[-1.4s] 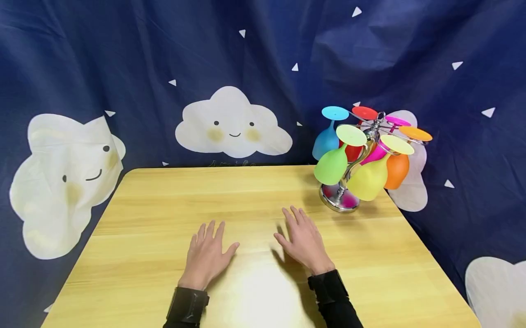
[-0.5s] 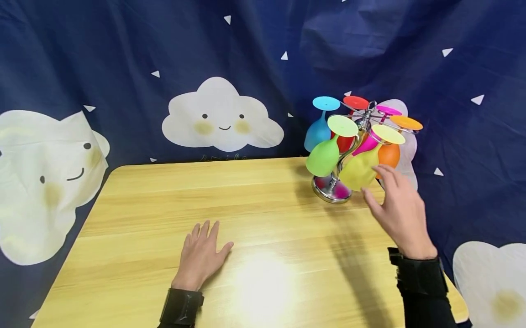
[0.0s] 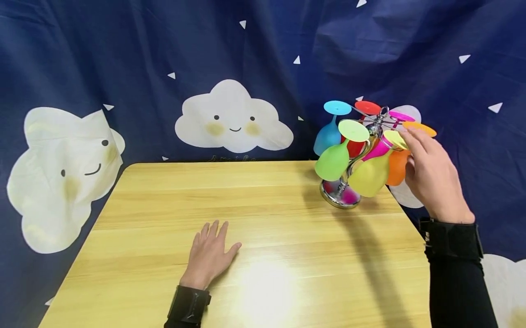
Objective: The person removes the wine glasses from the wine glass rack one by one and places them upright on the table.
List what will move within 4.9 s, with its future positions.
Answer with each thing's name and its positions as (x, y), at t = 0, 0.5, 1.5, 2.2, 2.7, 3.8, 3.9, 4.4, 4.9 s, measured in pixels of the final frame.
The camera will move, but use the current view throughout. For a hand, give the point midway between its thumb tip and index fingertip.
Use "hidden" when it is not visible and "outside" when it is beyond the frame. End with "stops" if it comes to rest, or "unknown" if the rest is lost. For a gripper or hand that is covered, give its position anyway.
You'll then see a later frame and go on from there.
yellow wine glass: (373, 173) (374, 174) (365, 167) (374, 168) (382, 174) (342, 197) (334, 200) (295, 200) (265, 203)
right hand: (406, 145) (400, 147) (396, 135) (406, 136) (417, 145) (391, 193) (381, 197) (328, 211) (287, 222)

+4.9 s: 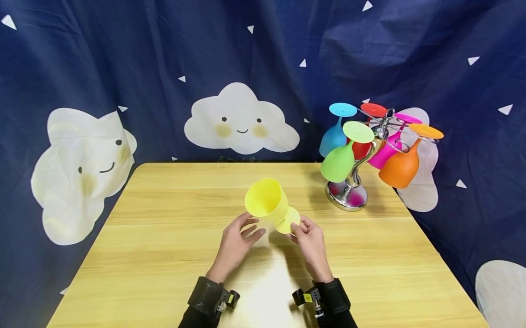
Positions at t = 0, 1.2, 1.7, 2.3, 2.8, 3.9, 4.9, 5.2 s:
yellow wine glass: (270, 203) (253, 203) (226, 195) (181, 189) (152, 185) (130, 187) stops
left hand: (261, 223) (256, 220) (233, 214) (188, 207) (160, 201) (139, 204) (146, 228) (178, 231)
right hand: (291, 222) (262, 231) (261, 233) (278, 241) (290, 242) (293, 244) (310, 236) (315, 234)

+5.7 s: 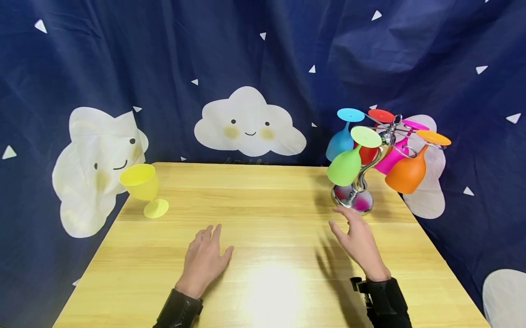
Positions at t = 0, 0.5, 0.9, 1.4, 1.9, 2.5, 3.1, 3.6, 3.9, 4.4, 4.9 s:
green wine glass: (347, 164) (347, 164) (347, 164) (346, 167) (337, 164) (345, 159) (358, 164) (354, 171) (336, 184) (304, 200) (291, 200)
left hand: (223, 238) (239, 245) (242, 246) (241, 247) (242, 247) (247, 248) (250, 250) (248, 246) (251, 239) (256, 233) (269, 223)
right hand: (333, 216) (354, 173) (364, 145) (367, 140) (361, 134) (365, 126) (377, 132) (378, 140) (366, 153) (343, 185) (310, 213)

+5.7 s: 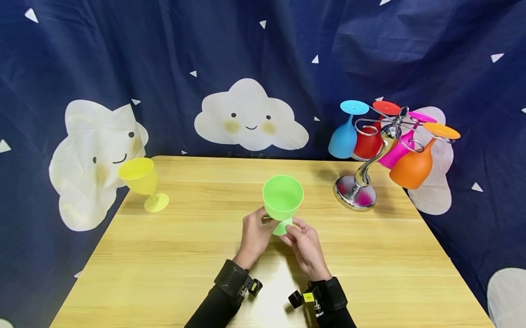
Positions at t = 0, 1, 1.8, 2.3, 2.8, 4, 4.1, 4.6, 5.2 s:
green wine glass: (283, 200) (225, 185) (182, 177) (177, 178) stops
left hand: (282, 215) (232, 201) (189, 193) (183, 193) (182, 190) (194, 213) (199, 215) (224, 226) unknown
right hand: (286, 224) (302, 221) (324, 230) (322, 231) (324, 230) (350, 218) (355, 216) (401, 194) (462, 138)

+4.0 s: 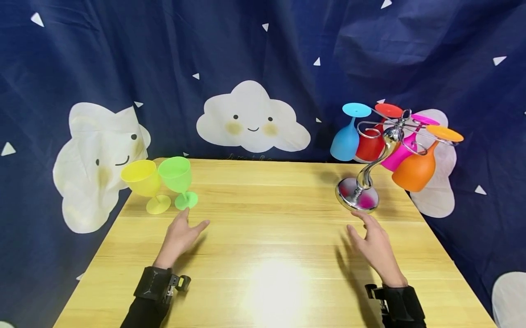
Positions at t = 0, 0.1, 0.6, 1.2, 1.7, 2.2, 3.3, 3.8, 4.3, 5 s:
orange wine glass: (417, 168) (417, 168) (417, 168) (417, 168) (417, 168) (412, 168) (417, 170) (410, 164) (419, 162) (433, 176)
left hand: (196, 215) (201, 216) (226, 228) unknown
right hand: (352, 220) (358, 219) (404, 197) (465, 141) (452, 136) (453, 137) (456, 140) (447, 130) (458, 127) (491, 154)

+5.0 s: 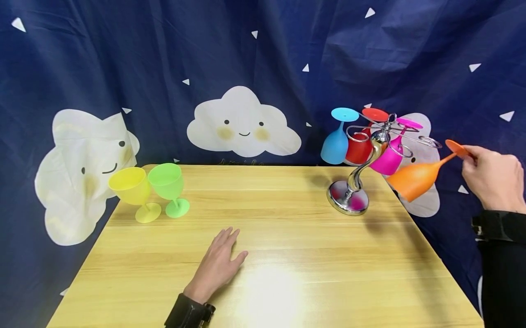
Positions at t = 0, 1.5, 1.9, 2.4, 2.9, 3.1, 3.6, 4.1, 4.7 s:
orange wine glass: (419, 177) (317, 197) (282, 203) (257, 206) (250, 206) (249, 206) (244, 200) (225, 193) (212, 189)
left hand: (241, 243) (246, 232) (258, 227) (259, 224) (251, 221) (250, 221) (247, 218) (228, 210) (213, 205)
right hand: (471, 154) (337, 212) (299, 220) (270, 229) (261, 231) (260, 232) (260, 233) (282, 233) (310, 240)

